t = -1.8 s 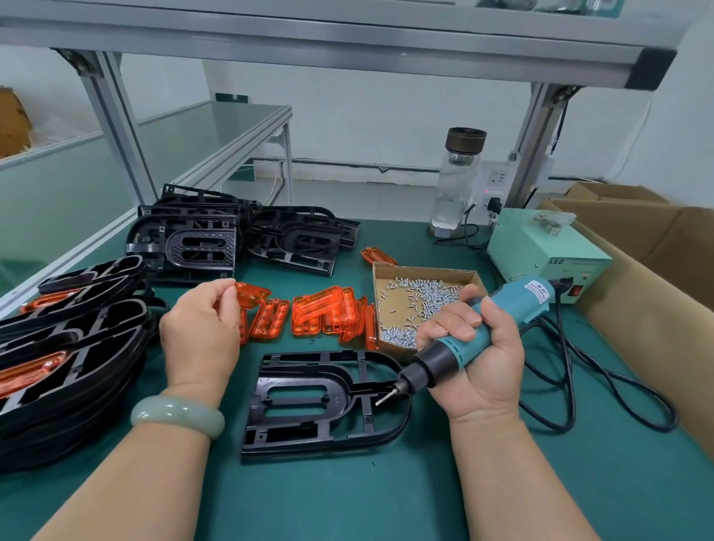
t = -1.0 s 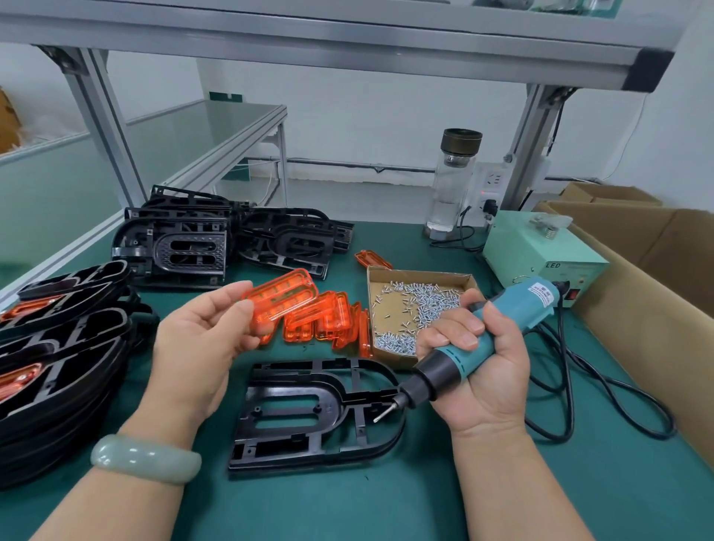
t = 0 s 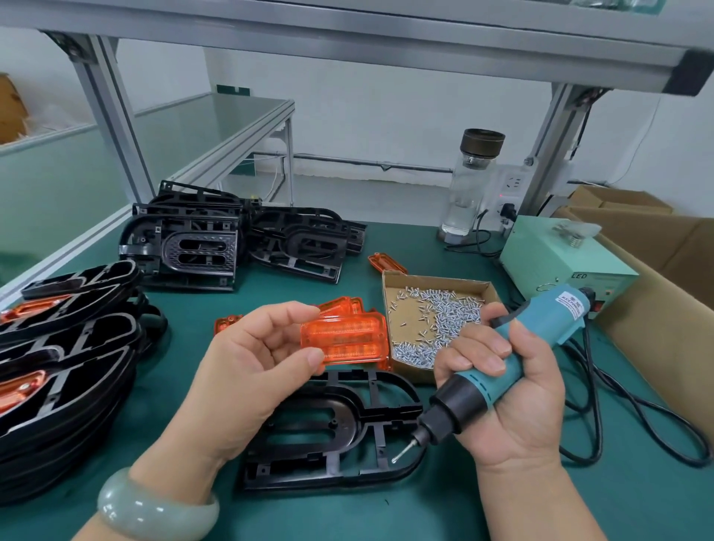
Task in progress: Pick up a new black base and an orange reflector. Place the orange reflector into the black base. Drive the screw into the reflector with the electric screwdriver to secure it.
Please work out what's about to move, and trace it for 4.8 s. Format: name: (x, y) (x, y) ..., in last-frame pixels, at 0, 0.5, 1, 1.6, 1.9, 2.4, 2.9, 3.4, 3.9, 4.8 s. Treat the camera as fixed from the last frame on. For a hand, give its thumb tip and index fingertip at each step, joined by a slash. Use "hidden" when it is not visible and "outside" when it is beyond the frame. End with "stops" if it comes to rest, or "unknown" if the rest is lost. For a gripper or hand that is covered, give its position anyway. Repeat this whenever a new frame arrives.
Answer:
teal electric screwdriver: (504, 363) (501, 359) (501, 361) (502, 361) (517, 340) (505, 353) (505, 348) (506, 349) (510, 346) (531, 359)
black plastic base: (335, 429) (335, 429) (335, 429) (335, 429) (380, 434) stops
orange reflector: (344, 338) (296, 378) (303, 417) (304, 424) (348, 427) stops
left hand: (327, 363)/(324, 317) (280, 371)/(287, 348) (298, 402)/(291, 396) (302, 416)/(289, 423) (344, 418)/(328, 428) (438, 295)/(448, 281) (430, 328)/(427, 324) (439, 327)/(449, 333) (381, 317)/(400, 313) (351, 371)/(365, 373)
right hand: (514, 331)/(496, 311) (508, 331)/(495, 309) (507, 332)/(491, 311) (513, 330)/(495, 306) (507, 305)/(502, 294) (484, 321)/(478, 309) (483, 312)/(479, 303) (492, 315)/(485, 304) (496, 316)/(491, 305) (524, 314)/(528, 324)

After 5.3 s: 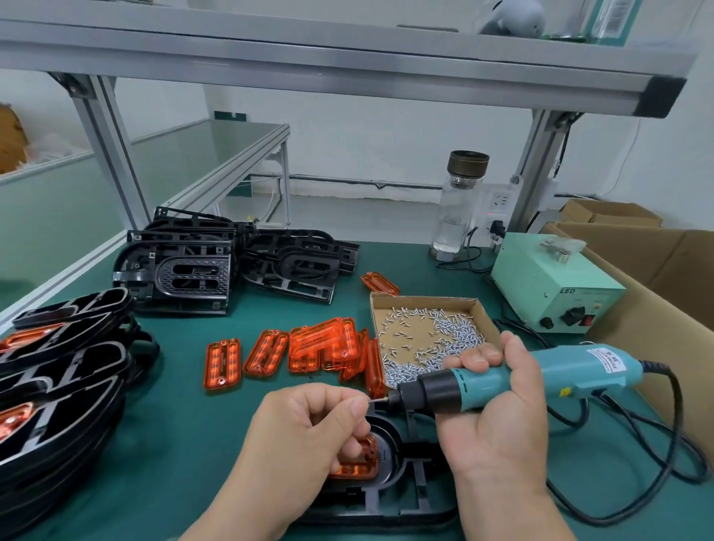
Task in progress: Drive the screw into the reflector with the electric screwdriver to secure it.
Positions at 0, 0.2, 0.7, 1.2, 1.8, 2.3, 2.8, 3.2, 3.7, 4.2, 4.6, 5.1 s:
teal electric screwdriver: (513, 379) (509, 379) (511, 377) (515, 379) (519, 380) (538, 371) (529, 356) (525, 353) (497, 321) (437, 309) (444, 313) (450, 320)
small silver screw: hidden hidden (368, 396) (363, 398) (363, 399) (380, 423) (381, 456) stops
left hand: (359, 396)/(366, 421) (359, 393)/(366, 419) (358, 391)/(367, 391) (372, 420)/(373, 367) (356, 409)/(365, 392) (356, 450)/(366, 432) (360, 454)/(369, 438) (359, 454)/(371, 438) (361, 453)/(372, 432) (371, 455)/(379, 437) (370, 449)/(379, 433) (369, 447)/(379, 433)
right hand: (504, 331)/(508, 344) (498, 332)/(504, 343) (497, 332)/(499, 332) (507, 332)/(513, 342) (511, 330)/(518, 342) (509, 331)/(518, 339) (476, 332)/(488, 334) (466, 332)/(480, 331) (429, 328)/(440, 311) (368, 342)/(369, 300) (377, 348)/(382, 327) (378, 349)/(385, 324)

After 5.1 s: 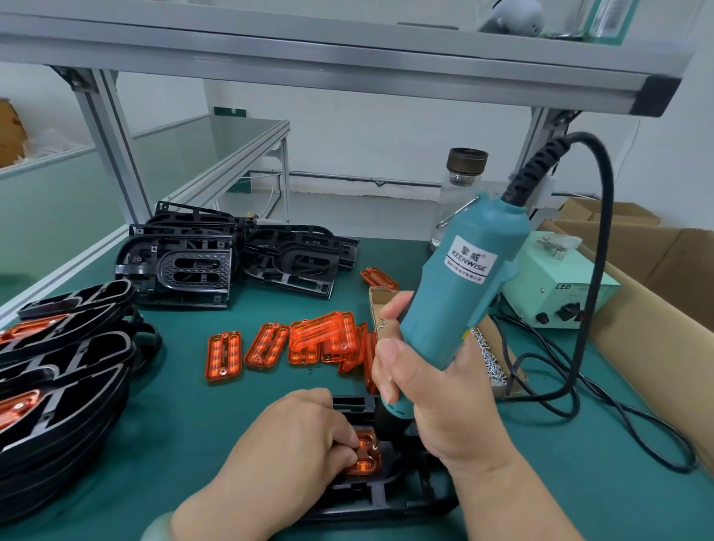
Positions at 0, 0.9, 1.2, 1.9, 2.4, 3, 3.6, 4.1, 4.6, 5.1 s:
teal electric screwdriver: (446, 310) (512, 315) (513, 327) (513, 337) (509, 335) (511, 338) (511, 338) (511, 339) (501, 352) (491, 365)
left hand: (368, 435)/(377, 422) (367, 435)/(377, 419) (365, 419)/(371, 413) (419, 355)/(411, 356) (425, 342)/(429, 349) (412, 321)/(434, 301) (423, 322)/(428, 307) (399, 302)/(415, 300) (319, 377)/(324, 360) (338, 391)/(355, 386)
right hand: (376, 338)/(383, 314) (443, 318)/(452, 290) (465, 315)/(468, 299) (473, 320)/(473, 305) (470, 320)/(470, 308) (475, 321)/(474, 308) (475, 321)/(475, 308) (477, 321)/(478, 309) (478, 319)/(487, 316) (497, 321)/(492, 328)

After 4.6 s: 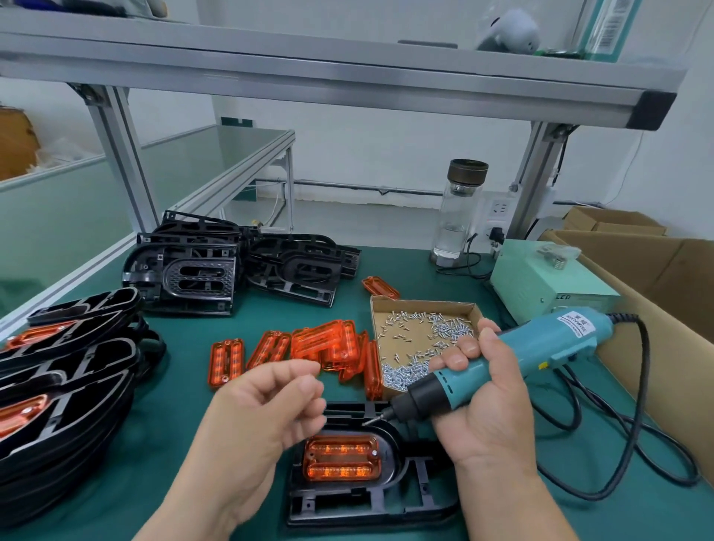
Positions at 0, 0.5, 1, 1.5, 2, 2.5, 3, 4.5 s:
teal electric screwdriver: (499, 361) (488, 374) (486, 376) (486, 374) (490, 373) (500, 375) (491, 360) (367, 307)
small silver screw: hidden hidden hidden (360, 406) (363, 406) (356, 406) (347, 429) (322, 456)
left hand: (318, 385)/(324, 368) (337, 399)/(353, 395) (343, 407)/(363, 408) (350, 409)/(360, 404) (347, 403)/(360, 419) (347, 410)/(344, 393) (320, 473)/(327, 432) (338, 477)/(341, 442)
right hand: (476, 329)/(485, 325) (494, 330)/(490, 338) (487, 330)/(486, 341) (481, 328)/(481, 341) (479, 332)/(484, 331) (488, 330)/(494, 333) (457, 326)/(471, 329) (309, 330)/(316, 310)

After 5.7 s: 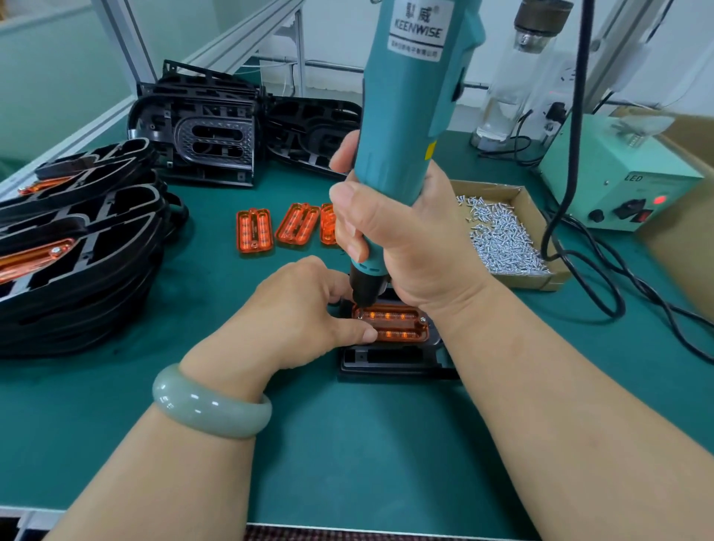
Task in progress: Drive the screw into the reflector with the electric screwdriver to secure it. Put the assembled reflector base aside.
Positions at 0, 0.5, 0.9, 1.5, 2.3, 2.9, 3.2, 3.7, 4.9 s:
teal electric screwdriver: (402, 128) (400, 131) (544, 106) (598, 236) (597, 245) (597, 253) (580, 254) (565, 245) (552, 236)
black plastic base: (418, 328) (418, 328) (418, 328) (418, 328) (430, 352) (297, 312) (21, 93) (14, 118) (12, 115)
orange reflector: (390, 323) (390, 323) (390, 323) (390, 323) (387, 351) (239, 313) outside (2, 138) hidden
small silver screw: (423, 320) (423, 320) (423, 320) (423, 320) (423, 341) (300, 287) (72, 123) hidden hidden
small silver screw: (360, 316) (360, 315) (361, 316) (361, 316) (353, 355) (181, 321) hidden hidden hidden
left hand: (384, 329)/(376, 311) (382, 331)/(380, 306) (382, 333)/(383, 299) (361, 283)/(366, 282) (405, 303)/(397, 286) (295, 237)/(286, 220) (81, 98)/(108, 94) (55, 122)/(82, 120) (39, 120)/(95, 118)
right hand: (329, 191)/(334, 169) (329, 196)/(328, 161) (451, 120)/(467, 104) (580, 197)/(582, 194) (596, 204)/(598, 204) (618, 212)/(598, 202) (594, 211)/(575, 199) (509, 218)/(473, 182) (578, 209)/(548, 193)

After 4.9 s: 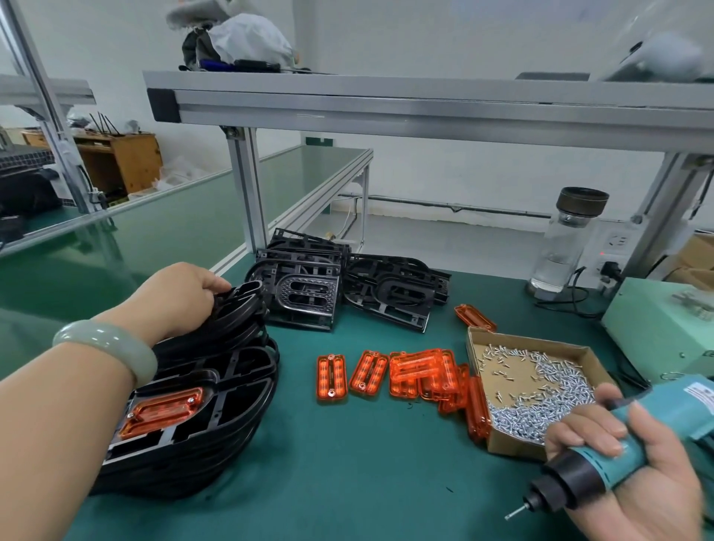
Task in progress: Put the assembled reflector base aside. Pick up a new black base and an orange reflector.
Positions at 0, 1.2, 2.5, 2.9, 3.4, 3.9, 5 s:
teal electric screwdriver: (630, 441) (624, 441) (614, 432) (624, 438) (685, 456) outside (675, 459)
black plastic base: (206, 318) (210, 356) stops
black plastic base: (295, 292) (295, 292) (311, 300) (364, 308) (400, 354) (457, 518) (464, 525)
left hand: (198, 290)/(231, 284) (276, 255)/(298, 251) (297, 276)/(309, 283) (377, 314)/(362, 276) (341, 316)/(352, 304) (401, 425)/(428, 440) (341, 376)/(317, 359)
right hand: (652, 426)/(618, 388) (650, 425)/(611, 389) (608, 393)/(597, 383) (613, 396)/(608, 390) (691, 414)/(675, 402) outside/(710, 402) (706, 442)/(650, 394)

